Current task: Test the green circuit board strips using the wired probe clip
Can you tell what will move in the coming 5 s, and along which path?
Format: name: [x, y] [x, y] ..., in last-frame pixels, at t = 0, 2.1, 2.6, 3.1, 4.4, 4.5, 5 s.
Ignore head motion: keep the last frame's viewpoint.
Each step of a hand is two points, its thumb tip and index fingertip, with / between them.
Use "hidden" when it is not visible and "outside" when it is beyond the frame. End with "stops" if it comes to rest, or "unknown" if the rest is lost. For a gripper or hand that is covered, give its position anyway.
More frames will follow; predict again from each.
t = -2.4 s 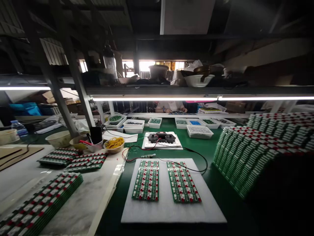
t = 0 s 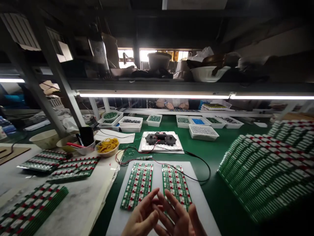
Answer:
wired probe clip: [144, 157] [144, 157] [144, 157] [144, 157] [144, 157] [147, 157] [152, 145]
left hand: [154, 210]/[158, 190] [141, 218]/[145, 225] [143, 232]/[149, 233] [145, 235]/[148, 221] [145, 168]/[147, 167] [145, 162]/[146, 162] [152, 146]/[153, 146]

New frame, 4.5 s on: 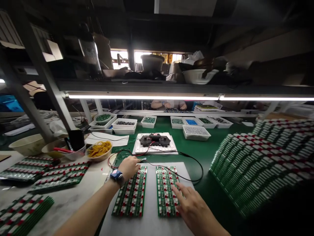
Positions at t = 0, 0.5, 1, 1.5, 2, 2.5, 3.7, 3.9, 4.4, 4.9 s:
wired probe clip: [141, 160] [147, 147] [168, 164] [174, 165] [174, 166] [174, 167] [172, 167] stops
left hand: [139, 165]/[140, 164] [146, 148]/[147, 148] [163, 166]/[170, 160] [171, 167]/[173, 164] [170, 168]/[173, 165] stops
right hand: [184, 202]/[172, 187] [178, 182]/[173, 167] [185, 166]/[181, 163] [178, 165]/[174, 164] [178, 168]/[175, 166] [184, 167]/[177, 168] [176, 163]/[175, 168] stops

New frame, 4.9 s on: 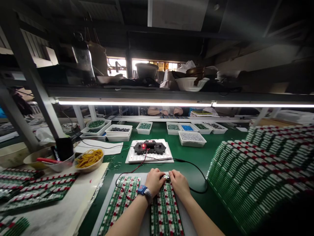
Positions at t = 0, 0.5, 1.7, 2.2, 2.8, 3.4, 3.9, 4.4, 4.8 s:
right hand: [171, 172]/[171, 178] [170, 172]/[170, 179] [171, 172]/[170, 178] [171, 174]/[170, 178] [171, 178]/[172, 182] stops

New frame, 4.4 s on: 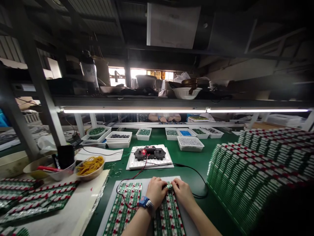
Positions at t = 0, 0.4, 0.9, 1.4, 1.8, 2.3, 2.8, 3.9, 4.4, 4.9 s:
left hand: [166, 187]/[168, 186] [166, 187]/[168, 185] [166, 187]/[168, 185] [167, 187]/[168, 184] [167, 187]/[169, 186] [168, 192]/[170, 190] stops
right hand: [173, 181]/[173, 188] [173, 181]/[173, 189] [174, 181]/[173, 189] [174, 181]/[173, 188] [173, 182]/[172, 187] [174, 188]/[175, 193] [174, 187]/[174, 193] [173, 188]/[176, 193] [174, 186]/[175, 194] [175, 189]/[175, 192]

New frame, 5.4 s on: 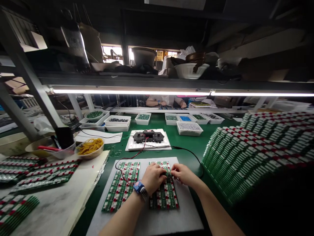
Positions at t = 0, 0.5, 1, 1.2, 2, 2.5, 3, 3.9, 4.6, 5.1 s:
wired probe clip: [168, 173] [167, 174] [166, 173] [166, 173] [167, 174] [167, 174] [167, 173] [168, 179] stops
left hand: [165, 176]/[167, 173] [166, 176]/[167, 175] [165, 176]/[166, 176] [165, 177]/[167, 176] [164, 177]/[167, 175] [165, 176]/[167, 176] [165, 176]/[167, 175] [166, 182]/[168, 180] stops
right hand: [172, 172]/[172, 175] [171, 172]/[173, 174] [167, 171]/[172, 174] [169, 170]/[172, 174] [171, 170]/[172, 177] [171, 171]/[173, 175] [171, 172]/[173, 174] [172, 178]/[173, 178] stops

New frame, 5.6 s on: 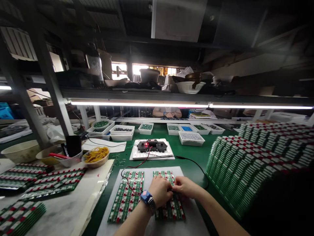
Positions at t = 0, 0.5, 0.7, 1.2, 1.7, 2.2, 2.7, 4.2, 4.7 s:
wired probe clip: [172, 189] [172, 188] [172, 188] [173, 188] [173, 188] [174, 188] [175, 190] [174, 194] [171, 199]
left hand: [171, 193]/[172, 192] [170, 193]/[175, 179] [166, 192]/[174, 169] [171, 192]/[169, 190] [170, 192]/[170, 190] [172, 192]/[171, 190] [172, 191]/[171, 190] [172, 200]/[172, 198] unknown
right hand: [174, 189]/[177, 188] [175, 187]/[176, 191] [174, 186]/[176, 191] [176, 185]/[178, 191] [177, 183]/[181, 191] [177, 184]/[181, 191] [177, 186]/[179, 191] [175, 191]/[180, 197] [177, 189]/[181, 198]

